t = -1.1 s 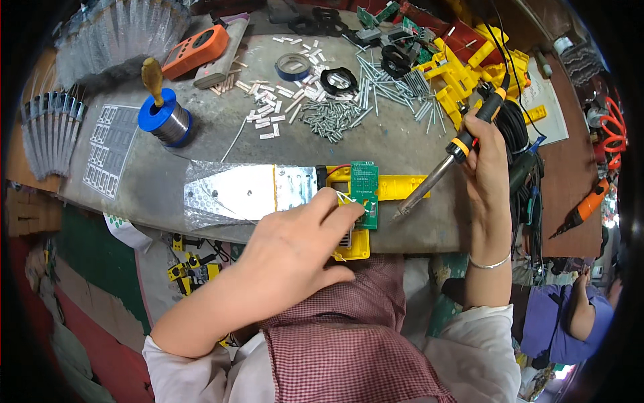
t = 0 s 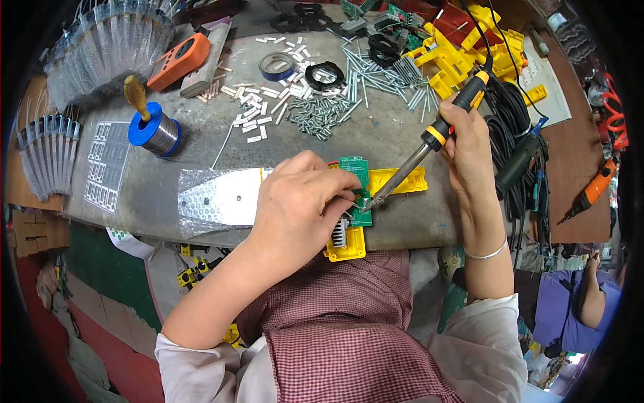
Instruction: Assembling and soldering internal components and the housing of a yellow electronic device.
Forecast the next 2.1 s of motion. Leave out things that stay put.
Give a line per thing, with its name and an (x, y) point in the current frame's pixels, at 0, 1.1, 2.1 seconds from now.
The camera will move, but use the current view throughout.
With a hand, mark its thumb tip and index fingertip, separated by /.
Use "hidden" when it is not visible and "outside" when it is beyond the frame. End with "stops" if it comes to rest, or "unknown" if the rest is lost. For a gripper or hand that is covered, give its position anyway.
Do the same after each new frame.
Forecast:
left hand: (340, 201)/(351, 186) (345, 204)/(345, 196) (338, 214)/(343, 201)

